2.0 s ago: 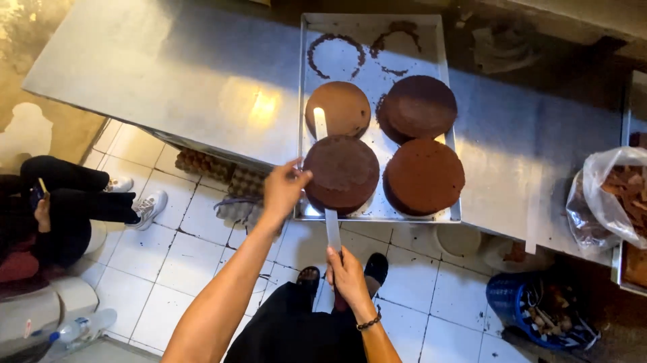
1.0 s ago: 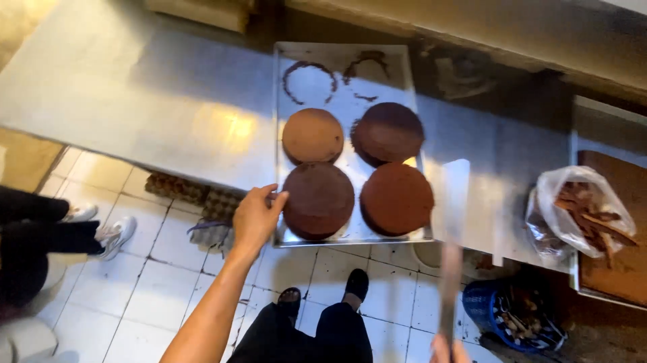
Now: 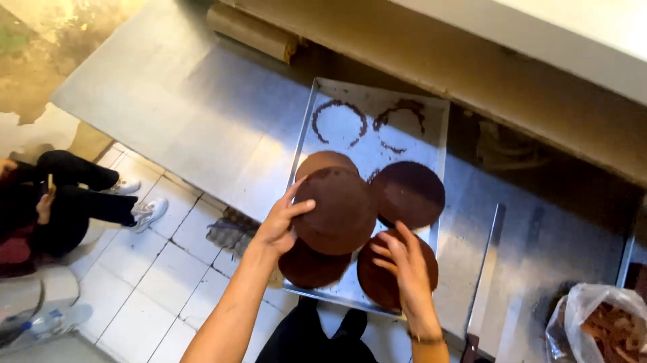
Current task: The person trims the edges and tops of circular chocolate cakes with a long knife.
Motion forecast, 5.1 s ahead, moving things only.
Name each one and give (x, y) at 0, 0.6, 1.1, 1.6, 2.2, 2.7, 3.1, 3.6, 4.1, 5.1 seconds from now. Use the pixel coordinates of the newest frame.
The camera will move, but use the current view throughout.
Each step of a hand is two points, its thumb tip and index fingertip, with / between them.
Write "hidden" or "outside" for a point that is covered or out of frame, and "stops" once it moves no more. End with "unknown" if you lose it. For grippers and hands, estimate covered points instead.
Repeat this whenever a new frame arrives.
round chocolate cake layer with dull crust: (333, 211) (328, 174) stops
left hand: (313, 205)/(312, 178) (297, 181)/(289, 165) (297, 174)/(292, 159) (300, 165)/(297, 147) (295, 155)/(294, 140) (297, 174)/(293, 159) (299, 183)/(293, 166) (288, 220)/(290, 211) (284, 224)/(286, 213) (284, 178)/(280, 165)
right hand: (394, 241)/(399, 224) (350, 185)/(370, 168) (348, 187)/(366, 181) (344, 192)/(352, 200) (353, 188)/(362, 189) (352, 183)/(368, 171) (348, 184)/(366, 169) (335, 229)/(346, 216) (336, 233)/(347, 221) (390, 215)/(403, 201)

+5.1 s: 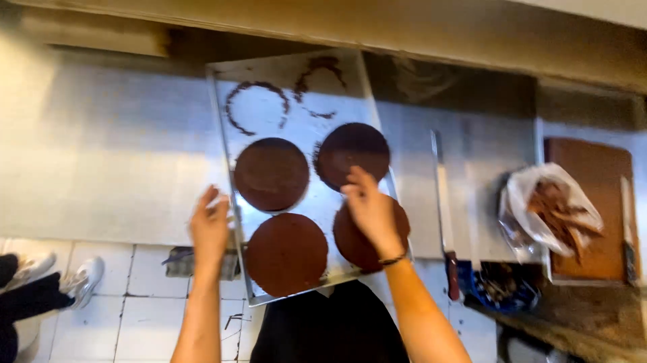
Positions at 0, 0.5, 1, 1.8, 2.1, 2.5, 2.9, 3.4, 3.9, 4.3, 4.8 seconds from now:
round chocolate cake layer with dull crust: (271, 173) (276, 175) (274, 177) (350, 209) (277, 174) (273, 173) (275, 171) (275, 172) (281, 173) stops
left hand: (229, 199)/(217, 186) (260, 175)/(246, 165) (278, 166)/(260, 149) (327, 234)/(322, 214) (263, 194)/(242, 182) (250, 198)/(235, 187) (256, 200)/(248, 195) (244, 193)/(234, 183) (243, 167)/(244, 161) (253, 167)/(244, 158) (343, 156)/(315, 140)
right hand: (352, 190)/(357, 170) (390, 189)/(389, 177) (303, 164)/(299, 150) (376, 166)/(346, 180) (300, 157)/(299, 143) (301, 165)/(301, 143) (303, 155)/(298, 137) (285, 206)/(281, 170) (325, 167)/(321, 150) (401, 160)/(402, 145) (386, 158)/(390, 144)

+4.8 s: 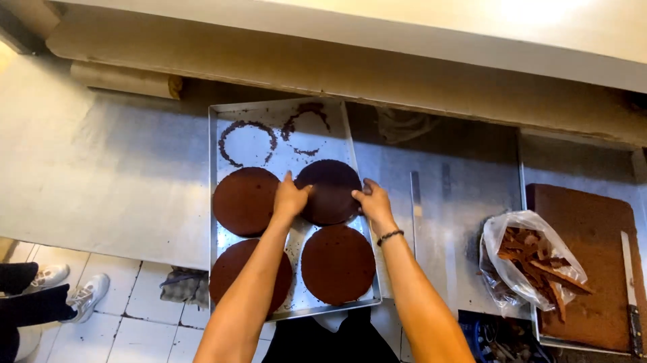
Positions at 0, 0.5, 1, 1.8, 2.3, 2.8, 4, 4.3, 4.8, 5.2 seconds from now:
left hand: (311, 188)/(288, 172) (295, 195)/(307, 184) (302, 211)/(288, 190) (296, 191)/(283, 170) (296, 194)/(285, 173) (303, 210)/(289, 191) (311, 221)/(300, 209) (310, 212)/(288, 194) (304, 216)/(285, 195) (304, 215)/(286, 195)
right hand: (354, 193)/(362, 180) (373, 196)/(360, 182) (358, 201)/(362, 193) (347, 206)/(354, 202) (351, 203)/(357, 203) (355, 188)/(358, 176) (353, 185)/(360, 167) (348, 190)/(357, 174) (355, 192)/(358, 177) (354, 194)/(356, 182)

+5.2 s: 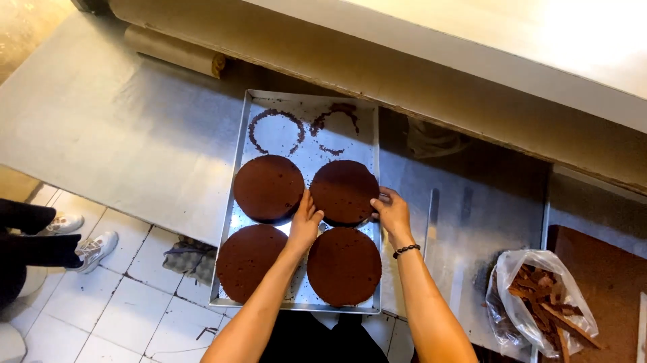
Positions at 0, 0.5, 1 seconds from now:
left hand: (321, 212)/(306, 189) (262, 216)/(261, 206) (227, 216)/(222, 216)
right hand: (373, 201)/(378, 189) (399, 218)/(401, 208) (390, 236)/(385, 256)

